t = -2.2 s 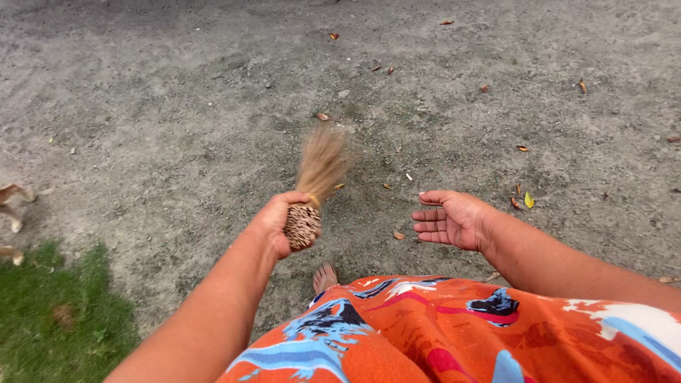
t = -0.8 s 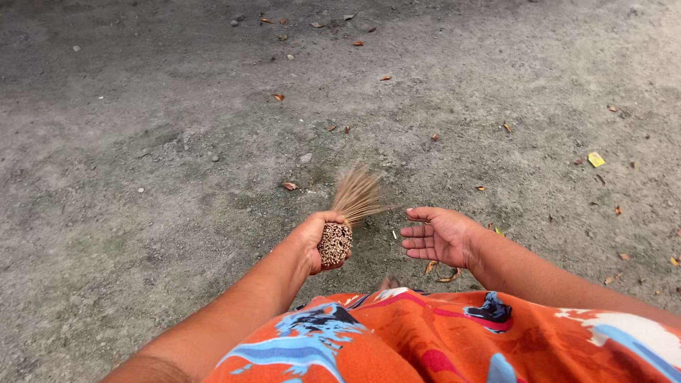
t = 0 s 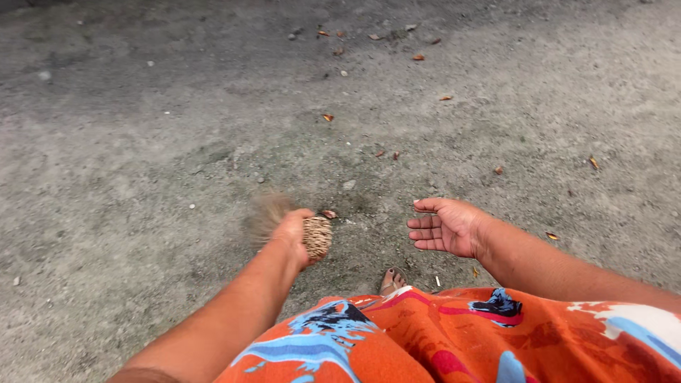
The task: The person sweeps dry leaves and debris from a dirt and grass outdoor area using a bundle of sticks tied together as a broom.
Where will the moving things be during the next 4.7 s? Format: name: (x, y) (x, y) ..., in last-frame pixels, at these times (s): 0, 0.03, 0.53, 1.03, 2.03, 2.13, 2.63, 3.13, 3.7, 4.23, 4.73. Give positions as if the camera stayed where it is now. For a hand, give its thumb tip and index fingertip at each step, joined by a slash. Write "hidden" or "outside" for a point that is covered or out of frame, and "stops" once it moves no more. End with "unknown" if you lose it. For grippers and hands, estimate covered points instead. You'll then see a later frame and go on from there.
stick bundle broom: (302, 228) (317, 223) (346, 133) (357, 111) (257, 67) (270, 73) (302, 36) (277, 49) (289, 57) (351, 79) (394, 25)
left hand: (315, 212)/(321, 219) (329, 209)/(334, 217) (342, 131)/(347, 142) (364, 108)/(364, 116) (275, 62)/(276, 70) (286, 69)/(286, 77) (301, 46)/(304, 52) (295, 54)/(298, 59) (298, 59)/(301, 67) (375, 81)/(374, 88) (390, 26)/(392, 38)
right hand: (418, 204)/(415, 210) (421, 201)/(417, 208) (424, 153)/(419, 160) (435, 112)/(430, 121) (367, 65)/(367, 76) (365, 67)/(365, 79) (341, 54)/(342, 66) (325, 52)/(328, 63) (346, 53)/(348, 67) (435, 43)/(433, 59) (449, 29)/(446, 42)

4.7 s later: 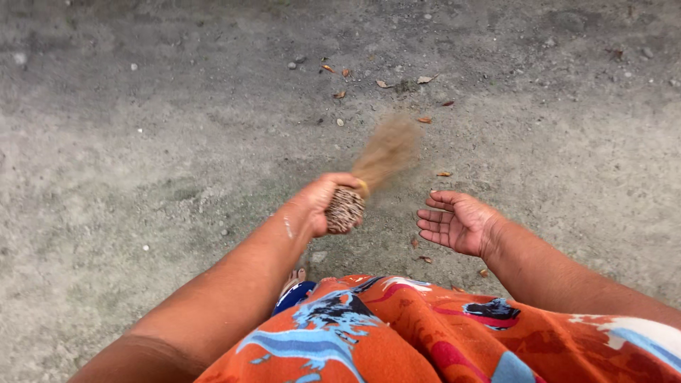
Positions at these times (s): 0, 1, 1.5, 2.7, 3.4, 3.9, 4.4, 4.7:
stick bundle broom: (364, 179) (290, 54) (331, 60) outside outside outside outside outside
left hand: (357, 181)/(359, 192) (300, 60)/(301, 70) (335, 59)/(332, 68) outside outside outside outside outside
right hand: (434, 192)/(428, 201) (386, 73)/(381, 83) (383, 53)/(379, 64) outside outside outside outside outside

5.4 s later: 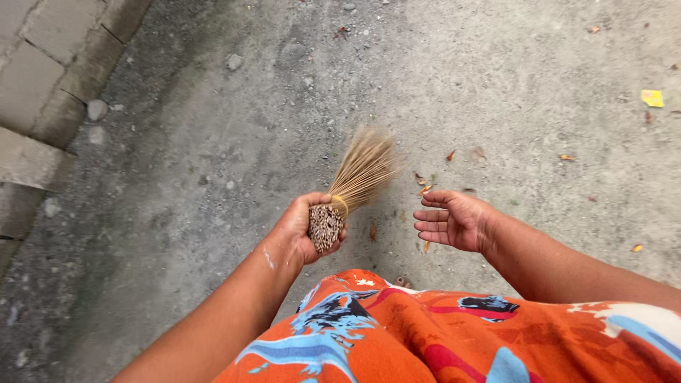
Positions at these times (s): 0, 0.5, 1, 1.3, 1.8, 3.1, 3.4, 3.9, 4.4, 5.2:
stick bundle broom: (345, 196) (356, 201) (367, 154) (398, 145) (332, 80) (447, 56) (463, 131) (425, 277) (425, 139) (440, 198)
left hand: (328, 197)/(339, 210) (347, 182)/(362, 186) (368, 142)/(376, 150) (389, 129)/(401, 141) (337, 71)/(344, 78) (449, 53)/(447, 72) (476, 115)/(453, 147) (433, 192)/(422, 207) (437, 75)/(424, 98) (470, 82)/(454, 102)
right hand: (426, 196)/(422, 202) (445, 197)/(440, 204) (477, 186)/(467, 192) (490, 180)/(480, 187) (455, 99)/(447, 109) (463, 49)/(430, 76) (477, 127)/(456, 124) (438, 271)/(431, 265) (449, 139)/(440, 135) (458, 204)/(450, 207)

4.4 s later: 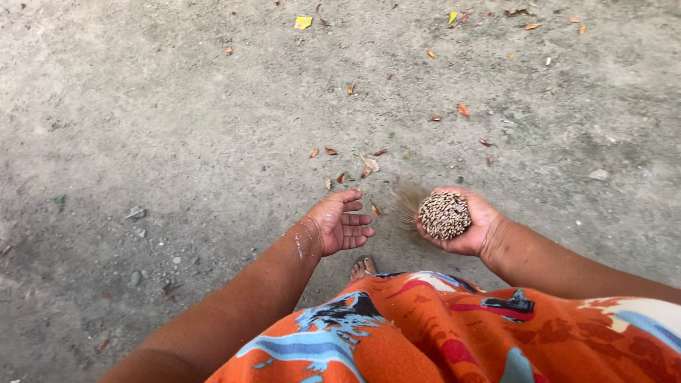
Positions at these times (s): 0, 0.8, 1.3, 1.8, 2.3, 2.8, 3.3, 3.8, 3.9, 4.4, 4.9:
stick bundle broom: (434, 212) (502, 203) (536, 152) (565, 143) (626, 103) (588, 87) (672, 72) outside outside (584, 3) outside
left hand: (361, 193)/(363, 206) (370, 160)/(373, 177) (416, 126)/(417, 144) (465, 94)/(461, 115) (513, 65)/(506, 88) (521, 54)/(509, 81) (538, 33)/(526, 64) outside/(495, 8) outside/(502, 2) outside outside
right hand: (440, 188)/(431, 196) (521, 187)/(511, 194) (559, 147)/(528, 157) (589, 124)/(565, 137) (635, 90)/(613, 102) (621, 75)/(595, 94) (672, 58)/(655, 70) outside/(574, 6) outside outside outside

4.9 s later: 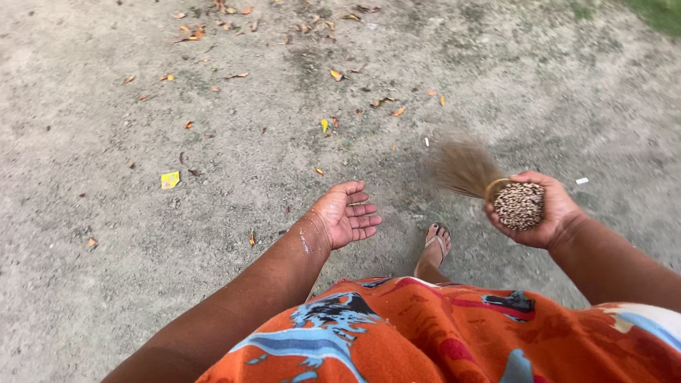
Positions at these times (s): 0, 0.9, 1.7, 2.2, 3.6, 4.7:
stick bundle broom: (493, 188) (545, 85) (519, 51) (444, 29) outside outside
left hand: (362, 182)/(369, 196) (426, 93)/(425, 114) (430, 57)/(429, 80) (393, 17)/(396, 40) outside outside
right hand: (510, 176)/(489, 186) (546, 75)/(533, 90) (535, 44)/(517, 61) (461, 15)/(451, 37) outside outside

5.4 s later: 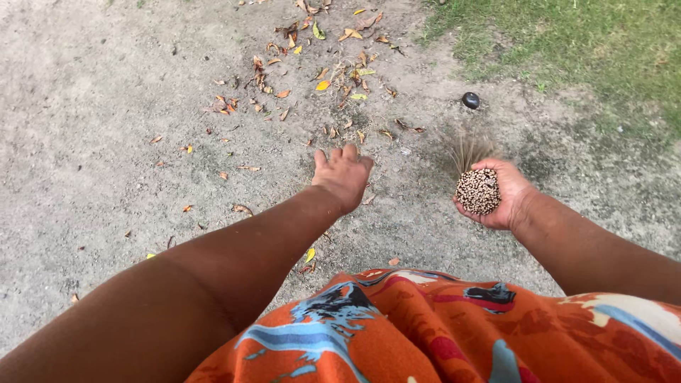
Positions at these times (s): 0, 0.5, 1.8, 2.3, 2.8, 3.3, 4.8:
stick bundle broom: (473, 179) (403, 159) (381, 78) (455, 123) (413, 139) (446, 90) (396, 0)
left hand: (346, 182)/(356, 165) (354, 178)/(353, 165) (368, 72)/(399, 89) (346, 89)/(370, 108) (322, 122)/(340, 135) (342, 81)/(358, 95) (356, 27)/(367, 43)
right hand: (470, 165)/(463, 176) (419, 165)/(409, 179) (413, 150)/(411, 115) (451, 146)/(450, 140) (421, 122)/(408, 133) (457, 80)/(442, 95) outside/(405, 6)

